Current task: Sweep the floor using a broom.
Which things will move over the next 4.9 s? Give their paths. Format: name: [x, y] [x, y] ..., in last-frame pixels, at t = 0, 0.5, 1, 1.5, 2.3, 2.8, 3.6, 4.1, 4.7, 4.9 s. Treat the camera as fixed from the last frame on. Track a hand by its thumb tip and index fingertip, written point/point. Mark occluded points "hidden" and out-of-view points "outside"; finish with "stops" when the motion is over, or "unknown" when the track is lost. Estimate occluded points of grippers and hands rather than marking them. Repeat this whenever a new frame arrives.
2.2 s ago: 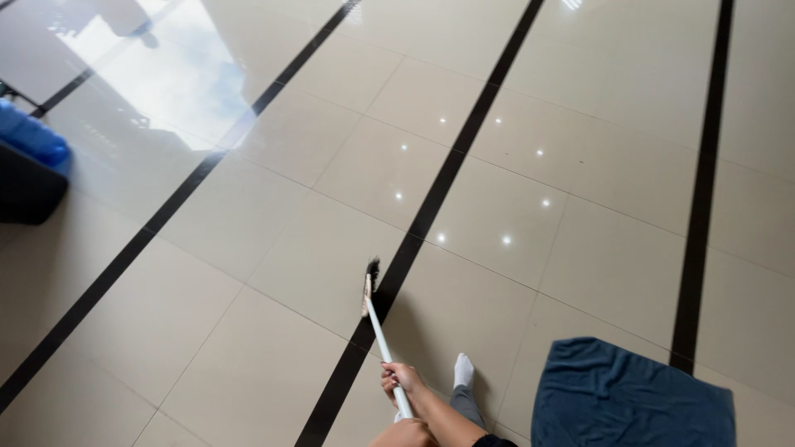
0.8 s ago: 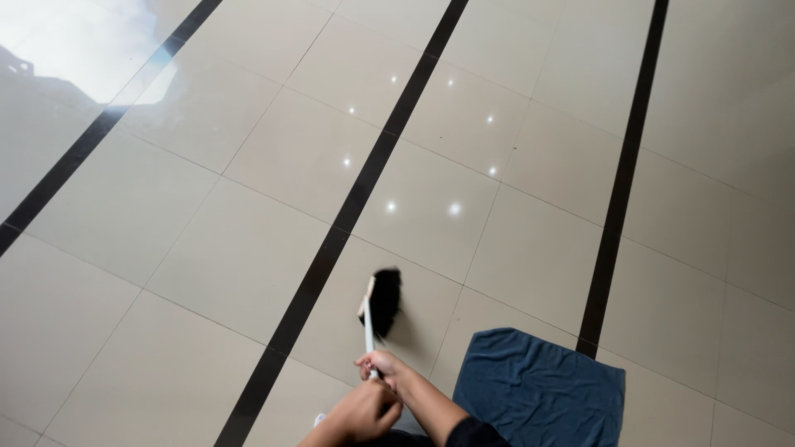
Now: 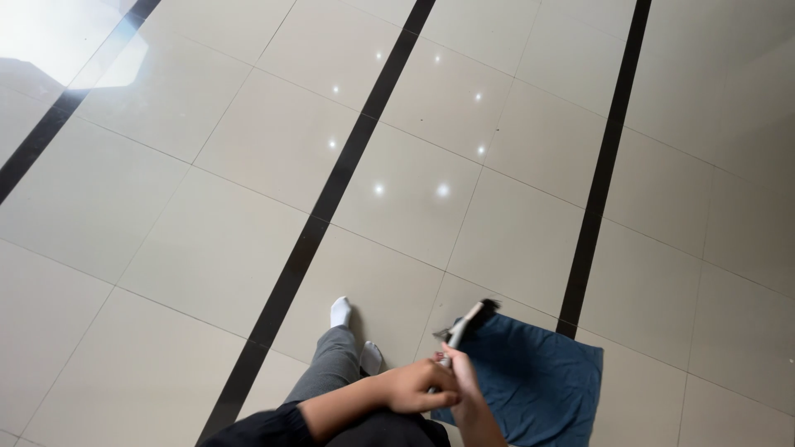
white-handled broom with black bristles: [456, 338] [378, 263] [348, 220] [378, 264] [408, 221] [554, 286] [477, 192] [568, 212] [467, 165] [431, 129]
left hand: [450, 400]/[450, 404] [378, 321]/[369, 328] [349, 305]/[340, 310] [366, 307]/[356, 317] [434, 315]/[434, 318] [532, 324]/[516, 321] [546, 262]/[528, 267] [626, 240]/[601, 252] [497, 193]/[478, 205] [473, 156]/[453, 170]
right hand: [443, 341]/[440, 353] [366, 289]/[365, 293] [346, 254]/[343, 263] [369, 293]/[370, 298] [413, 270]/[410, 274] [523, 304]/[523, 308] [466, 233]/[464, 234] [540, 242]/[538, 249] [448, 204]/[452, 207] [418, 174]/[420, 176]

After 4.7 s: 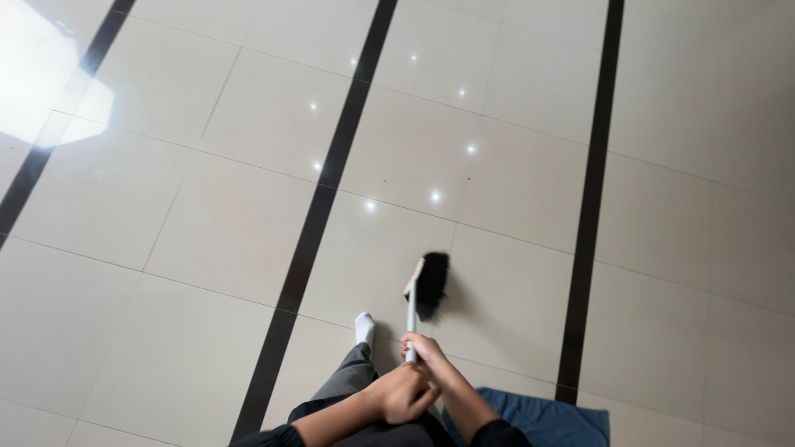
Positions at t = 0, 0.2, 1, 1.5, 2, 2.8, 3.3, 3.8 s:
white-handled broom with black bristles: [411, 310] [363, 279] [420, 295] [323, 260] [393, 230] [501, 228] [417, 191] [468, 166]
left hand: [436, 395]/[415, 407] [400, 357]/[379, 374] [406, 343]/[402, 353] [374, 326]/[356, 344] [455, 308]/[438, 314] [506, 242]/[497, 257] [505, 240]/[469, 254] [581, 208]/[558, 212]
right hand: [402, 337]/[406, 341] [363, 311]/[365, 314] [406, 318]/[404, 327] [333, 297]/[335, 297] [399, 260]/[402, 267] [476, 255]/[475, 261] [416, 230]/[417, 234] [477, 200]/[476, 206]

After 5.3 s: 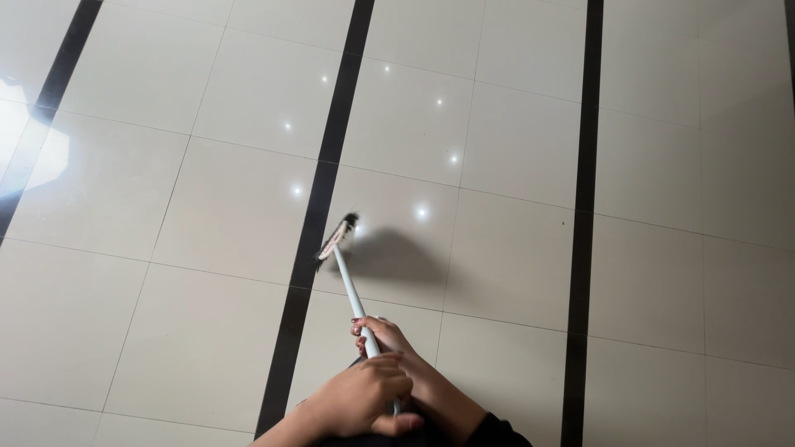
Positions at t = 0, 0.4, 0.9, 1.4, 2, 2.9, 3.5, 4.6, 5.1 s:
white-handled broom with black bristles: [349, 287] [427, 329] [423, 317] [362, 277] [464, 268] [462, 221] [437, 172] [594, 217] [514, 184]
left hand: [418, 422]/[388, 405] [423, 432]/[407, 424] [424, 377]/[416, 388] [395, 363]/[381, 374] [528, 379]/[511, 371] [493, 261]/[484, 278] [568, 237]/[527, 244] [612, 263]/[604, 259] [543, 244]/[538, 236]
right hand: [360, 322]/[357, 323] [415, 345]/[412, 353] [412, 337]/[416, 342] [359, 313]/[362, 314] [459, 293]/[466, 302] [441, 265]/[442, 267] [446, 221]/[439, 221] [578, 247]/[575, 252] [502, 223]/[501, 226]

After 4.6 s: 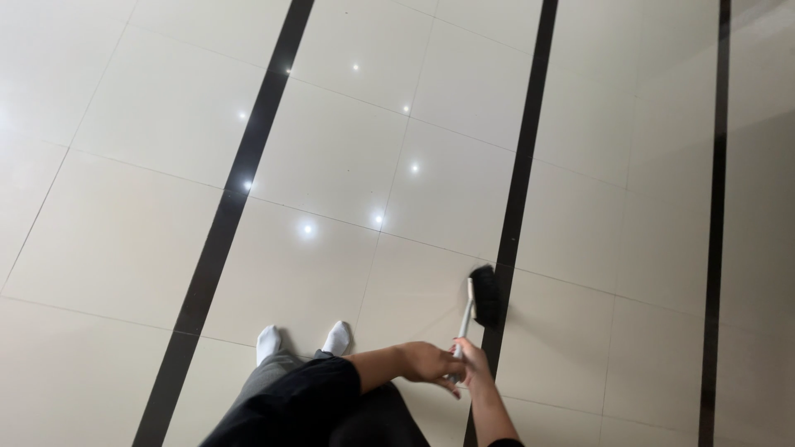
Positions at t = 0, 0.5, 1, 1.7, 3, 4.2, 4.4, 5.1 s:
white-handled broom with black bristles: [467, 317] [373, 287] [314, 224] [322, 216] [394, 184] [474, 166] [462, 156] [369, 80]
left hand: [457, 394]/[459, 378] [361, 393]/[368, 371] [363, 340]/[371, 326] [295, 266]/[291, 275] [392, 234]/[387, 232] [521, 226]/[506, 225] [489, 205]/[478, 207] [433, 115]/[417, 121]
right hand: [457, 338]/[453, 344] [368, 316]/[367, 321] [342, 267]/[332, 267] [313, 251]/[319, 252] [382, 224]/[392, 226] [463, 206]/[460, 205] [444, 194]/[447, 195] [373, 124]/[372, 128]

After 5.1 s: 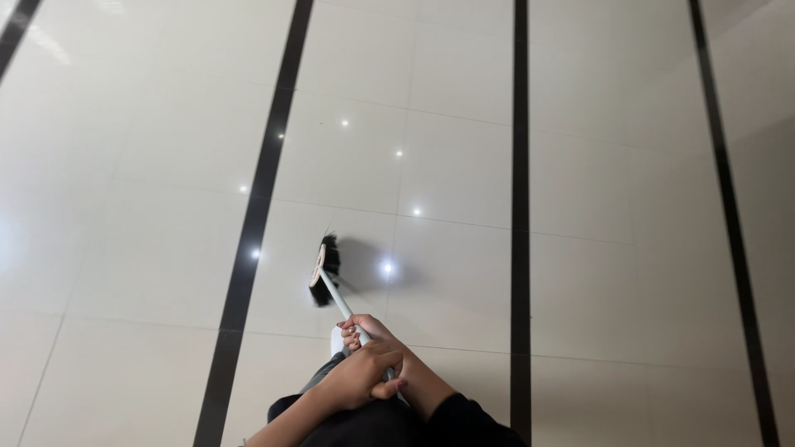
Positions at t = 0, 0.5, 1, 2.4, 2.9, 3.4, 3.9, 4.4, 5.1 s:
white-handled broom with black bristles: [338, 299] [427, 306] [370, 295] [585, 357] [512, 311] [365, 285] [268, 260] [380, 249] [312, 203]
left hand: [404, 383]/[390, 376] [417, 393]/[419, 386] [407, 385]/[406, 374] [628, 428]/[606, 415] [552, 373]/[530, 366] [410, 333]/[401, 340] [350, 334]/[334, 330] [386, 305]/[369, 309] [375, 242]/[369, 259]
right hand: [352, 317]/[352, 319] [407, 326]/[413, 333] [374, 326]/[371, 327] [566, 371]/[568, 371] [495, 332]/[503, 343] [359, 314]/[372, 321] [286, 304]/[295, 307] [374, 276]/[377, 279] [319, 247]/[319, 238]

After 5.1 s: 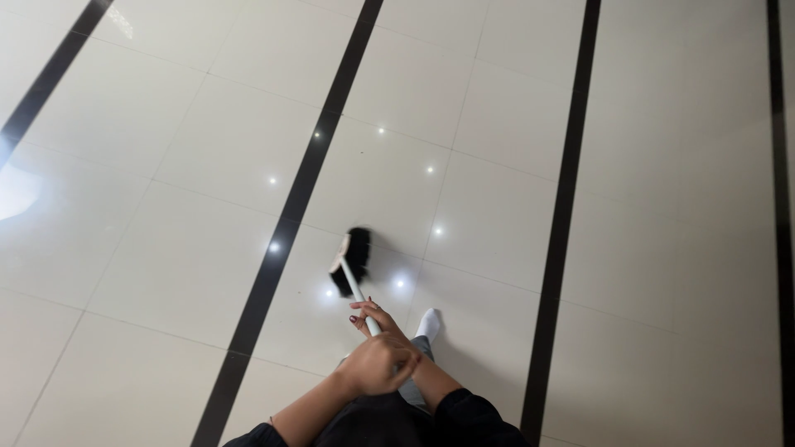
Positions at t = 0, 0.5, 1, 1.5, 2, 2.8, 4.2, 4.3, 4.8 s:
white-handled broom with black bristles: [354, 286] [515, 298] [542, 274] [452, 234] [505, 193] [492, 176] [482, 163] [459, 152] [415, 91]
left hand: [418, 359]/[407, 370] [602, 376]/[583, 370] [556, 323]/[540, 335] [510, 286]/[499, 303] [597, 269]/[577, 270] [516, 217]/[501, 223] [497, 169]/[481, 184] [481, 163]/[464, 177] [496, 119]/[471, 135]
right hand: [352, 324]/[353, 315] [504, 326]/[509, 330] [507, 301]/[519, 309] [433, 276]/[442, 279] [502, 241]/[516, 221] [470, 215]/[477, 219] [457, 194]/[462, 200] [438, 186]/[441, 191] [412, 139]/[411, 137]

